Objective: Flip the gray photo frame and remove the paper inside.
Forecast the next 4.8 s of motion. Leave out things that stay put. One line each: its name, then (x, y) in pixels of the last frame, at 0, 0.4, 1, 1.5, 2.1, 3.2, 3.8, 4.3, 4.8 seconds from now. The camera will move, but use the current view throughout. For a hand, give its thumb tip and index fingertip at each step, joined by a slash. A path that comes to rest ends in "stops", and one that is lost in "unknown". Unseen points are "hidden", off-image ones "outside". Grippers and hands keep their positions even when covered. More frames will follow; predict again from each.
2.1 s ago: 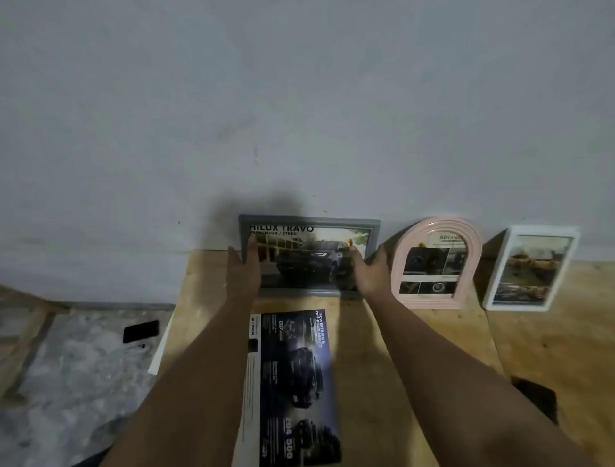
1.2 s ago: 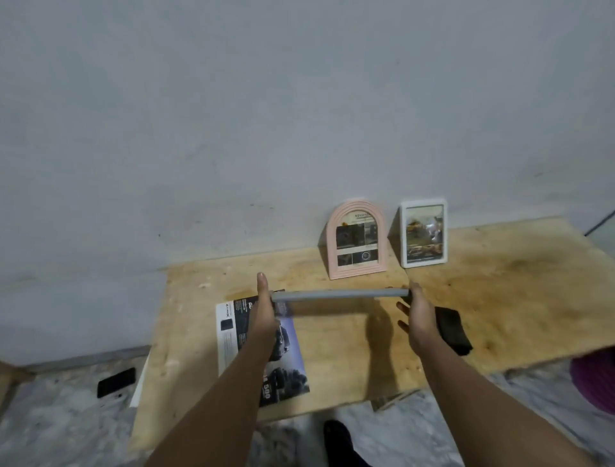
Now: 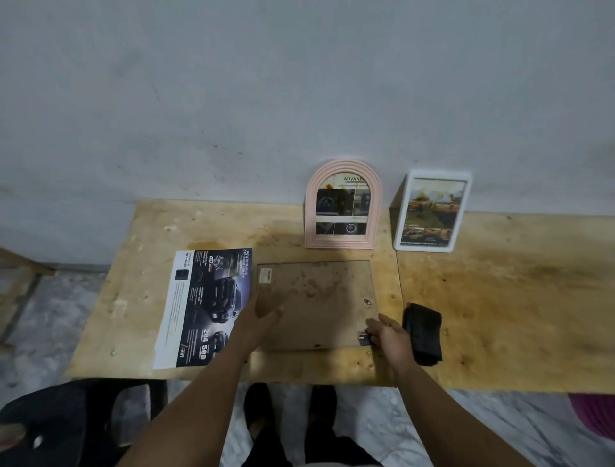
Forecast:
brown back panel: (314, 304) (316, 303) (326, 307) (431, 300) (467, 304) stops
Hilux brochure page with car seat picture: hidden hidden hidden (317, 307) (317, 307) (318, 306) (227, 252) (120, 307) (135, 307)
left hand: (284, 307)/(263, 293) (288, 306)/(266, 290) (289, 318)/(263, 292) (296, 323)/(269, 300) (295, 319)/(270, 303) (289, 320)/(268, 302) (169, 291)/(165, 286) (84, 368)/(76, 372) (76, 373)/(57, 377)
right hand: (370, 326)/(375, 320) (375, 325)/(373, 325) (386, 327)/(386, 332) (509, 322)/(506, 319) (472, 292)/(484, 278) (364, 311)/(370, 281) (266, 235)/(268, 218) (157, 252)/(146, 239) (160, 307)/(156, 288)

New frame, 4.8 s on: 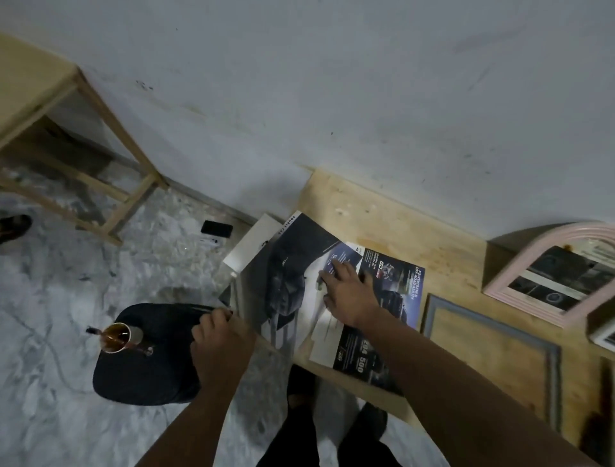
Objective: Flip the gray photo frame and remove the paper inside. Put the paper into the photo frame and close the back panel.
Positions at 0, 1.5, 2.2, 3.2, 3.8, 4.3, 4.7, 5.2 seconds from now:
brown back panel: outside outside outside outside outside outside outside (588, 396)
brochure page with trucks and dashboard picture: (375, 323) (453, 315) (503, 379) (484, 369) (476, 367) (464, 363) (465, 363) (479, 371)
left hand: (241, 331)/(225, 328) (382, 322)/(363, 315) (447, 365)/(431, 336) (448, 365)/(430, 326) (447, 364)/(428, 323) (434, 366)/(419, 325) (439, 365)/(418, 323) (452, 366)/(440, 355)
right hand: (326, 297)/(322, 273) (491, 314)/(475, 309) (558, 399)/(568, 404) (536, 383)/(546, 369) outside outside outside outside

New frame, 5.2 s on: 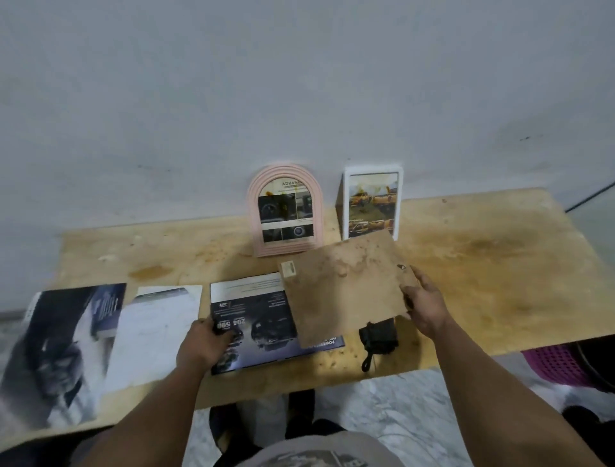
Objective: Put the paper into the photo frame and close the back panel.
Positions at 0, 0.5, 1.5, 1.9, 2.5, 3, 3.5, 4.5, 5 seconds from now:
gray photo frame: (274, 320) (274, 320) (274, 320) (274, 320) (274, 320) (274, 320) (274, 320) (280, 282) (281, 318)
brown back panel: (348, 288) (282, 308) (275, 317) (274, 318) (273, 319) (273, 318) (274, 318) hidden hidden
brochure page with trucks and dashboard picture: (264, 322) (275, 357) hidden hidden hidden hidden hidden hidden (281, 318)
left hand: (234, 333)/(225, 331) (223, 334)/(213, 336) (251, 317)/(234, 286) (252, 319)/(234, 287) (241, 355)/(223, 317) (242, 357)/(224, 318) (232, 372)/(216, 349) (190, 307)/(203, 298) (215, 310)/(221, 303)
right hand: (402, 290)/(409, 268) (328, 315)/(337, 295) (272, 315)/(287, 274) (274, 315)/(288, 273) (295, 330)/(310, 293) (296, 331)/(309, 293) (308, 345)/(319, 312) (356, 271)/(347, 280) (348, 291)/(349, 297)

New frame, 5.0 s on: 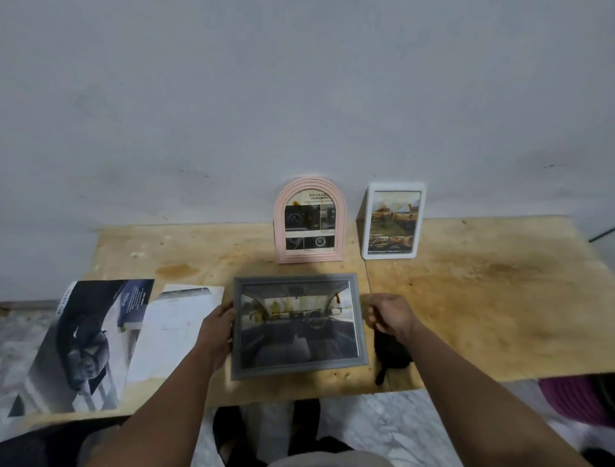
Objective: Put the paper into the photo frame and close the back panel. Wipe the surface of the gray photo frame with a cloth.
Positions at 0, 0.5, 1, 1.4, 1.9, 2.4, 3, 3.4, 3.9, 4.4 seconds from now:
dark folded cloth: (392, 349) (389, 339) (377, 307) (318, 307) (278, 284) (261, 302) (270, 294) (263, 335) (268, 307) (276, 293)
left hand: (238, 310)/(243, 304) (249, 306)/(240, 303) (256, 340)/(248, 321) (257, 351)/(234, 319) (259, 372)/(237, 316) (259, 371)/(235, 318) stops
right hand: (366, 303)/(368, 308) (383, 345)/(398, 346) (382, 313)/(372, 306) (321, 315)/(316, 300) (267, 280)/(266, 279) (255, 309)/(258, 304) (266, 301)/(267, 290) (262, 352)/(260, 339) (264, 318)/(265, 312) (274, 302)/(273, 295)

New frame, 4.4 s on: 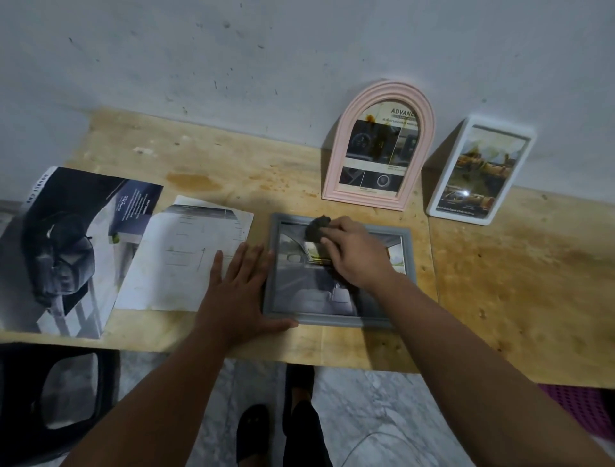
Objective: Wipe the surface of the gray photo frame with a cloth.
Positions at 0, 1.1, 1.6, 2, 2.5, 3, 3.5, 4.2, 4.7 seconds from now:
dark folded cloth: (320, 234) (326, 275) (347, 249) (344, 258) (336, 285) (330, 281) (336, 262) (355, 286) (382, 255)
right hand: (324, 242)/(320, 234) (330, 283)/(327, 282) (351, 239)/(350, 231) (349, 250)/(366, 229) (349, 289)/(335, 269) (344, 299)/(335, 272) (346, 286)/(343, 256) (369, 300)/(359, 282) (391, 264)/(385, 251)

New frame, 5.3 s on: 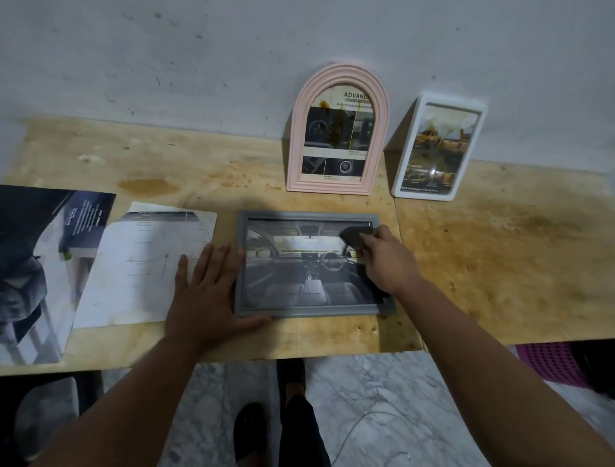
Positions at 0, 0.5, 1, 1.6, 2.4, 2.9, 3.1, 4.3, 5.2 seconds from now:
dark folded cloth: (356, 239) (359, 239) (353, 243) (297, 284) (296, 263) (289, 278) (361, 235) (256, 295) (309, 296)
right hand: (365, 251)/(361, 238) (370, 244)/(368, 227) (367, 253)/(362, 231) (307, 305)/(303, 287) (312, 268)/(300, 249) (307, 277)/(294, 262) (370, 238)/(369, 234) (272, 306)/(255, 294) (322, 312)/(309, 297)

